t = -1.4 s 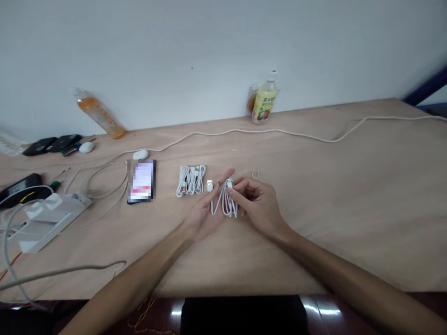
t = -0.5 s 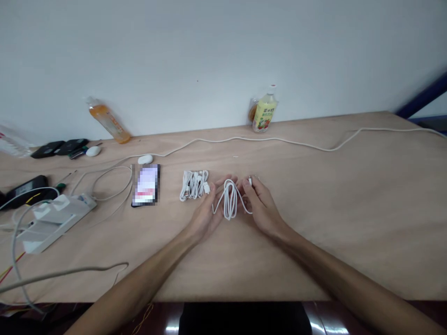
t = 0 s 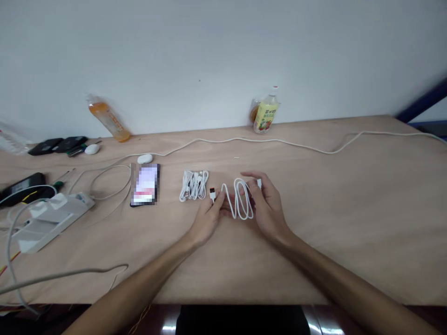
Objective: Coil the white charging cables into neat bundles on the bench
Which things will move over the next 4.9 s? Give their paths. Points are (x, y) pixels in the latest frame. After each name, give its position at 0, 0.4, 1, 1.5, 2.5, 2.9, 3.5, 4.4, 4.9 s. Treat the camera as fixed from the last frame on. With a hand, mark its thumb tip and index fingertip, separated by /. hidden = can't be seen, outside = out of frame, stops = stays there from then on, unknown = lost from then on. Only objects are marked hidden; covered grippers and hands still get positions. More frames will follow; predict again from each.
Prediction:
left hand: (231, 189)/(236, 201) (229, 187)/(225, 199) (232, 196)/(239, 194) (238, 204)/(241, 200) (235, 193)/(233, 208) (221, 188)/(224, 200) (218, 187)/(224, 188) (222, 189)/(241, 183) (220, 186)/(235, 182)
right hand: (245, 178)/(239, 178) (239, 180)/(232, 189) (243, 177)/(231, 179) (238, 182)/(228, 188) (245, 178)/(234, 186) (248, 174)/(238, 189) (255, 169)/(245, 178) (242, 181)/(237, 183) (230, 192)/(241, 196)

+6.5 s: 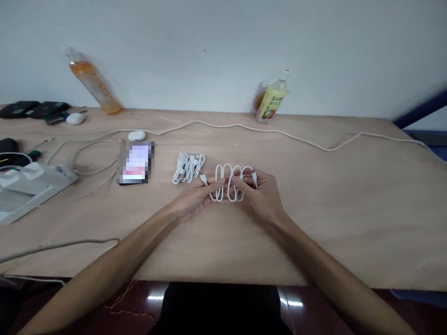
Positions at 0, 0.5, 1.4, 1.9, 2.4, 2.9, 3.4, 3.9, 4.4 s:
white USB charging cable: (229, 182) (231, 186) (226, 182) (228, 182) (228, 180) (225, 177) stops
left hand: (226, 179)/(235, 181) (234, 187)/(236, 186) (229, 182)/(232, 178) (233, 184)/(233, 180) (229, 181)/(228, 179) (225, 179)/(226, 175) stops

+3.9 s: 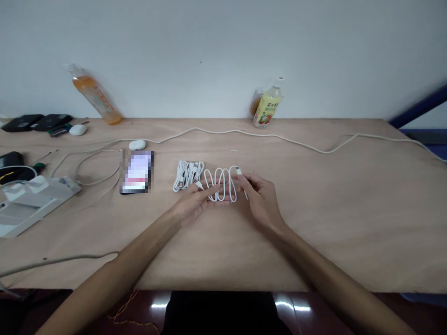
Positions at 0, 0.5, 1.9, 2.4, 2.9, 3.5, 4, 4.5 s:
left hand: (225, 187)/(228, 182) (223, 186)/(225, 182) (219, 182)/(232, 183) (219, 183)/(232, 178) (217, 183)/(231, 178) (216, 182)/(230, 178) (204, 165)/(230, 178) (201, 162)/(228, 178)
right hand: (237, 175)/(231, 182) (240, 174)/(236, 179) (236, 173)/(239, 178) (235, 174)/(231, 175) (235, 174)/(229, 177) (235, 174)/(228, 177) (238, 172)/(232, 180) (231, 185)/(229, 183)

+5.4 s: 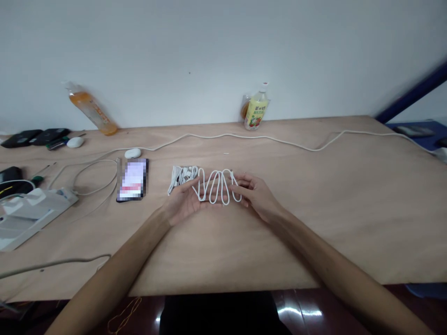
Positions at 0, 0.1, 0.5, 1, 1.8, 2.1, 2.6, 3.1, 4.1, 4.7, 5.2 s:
left hand: (203, 176)/(221, 175) (202, 176)/(220, 174) (202, 178)/(220, 178) (211, 183)/(225, 186) (216, 191)/(220, 184) (219, 197)/(221, 186) (215, 191)/(211, 185) (217, 193)/(218, 184) (212, 186)/(220, 182) (209, 184)/(218, 179) (209, 182)/(218, 177)
right hand: (225, 187)/(226, 180) (226, 184)/(224, 178) (230, 180)/(228, 180) (231, 180)/(229, 179) (233, 180)/(231, 180) (232, 180)/(231, 181) (234, 178)/(234, 178) (236, 177)/(236, 177) (236, 178)/(236, 177) stops

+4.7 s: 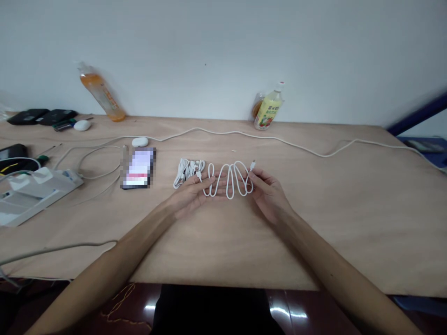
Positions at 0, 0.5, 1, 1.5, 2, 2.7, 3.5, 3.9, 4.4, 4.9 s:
left hand: (217, 179)/(226, 175) (217, 178)/(226, 173) (217, 178)/(225, 172) (216, 178)/(226, 173) (217, 178)/(225, 174) (216, 177)/(225, 174) (214, 177)/(222, 176) (214, 177)/(222, 175) (214, 177)/(224, 173) (205, 165)/(225, 171)

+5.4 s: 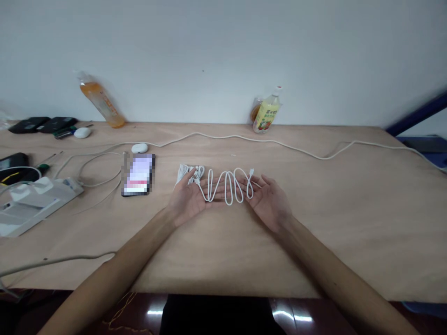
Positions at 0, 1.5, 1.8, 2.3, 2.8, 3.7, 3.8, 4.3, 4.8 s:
white USB charging cable: (228, 186) (218, 196) (218, 208) (222, 202) (224, 206) (225, 202) (227, 200) stops
left hand: (199, 167)/(224, 177) (236, 215)/(229, 203) (227, 235)/(233, 213) (232, 208)/(237, 201) (226, 192)/(219, 211) (226, 194)/(227, 205) (224, 196)/(227, 204) (224, 196)/(228, 206) (226, 197)/(229, 200)
right hand: (255, 173)/(249, 175) (230, 197)/(229, 184) (218, 209)/(213, 205) (224, 190)/(225, 204) (221, 197)/(220, 203) (226, 190)/(229, 206) (225, 190)/(229, 206) (223, 190)/(229, 206) (225, 187)/(233, 202)

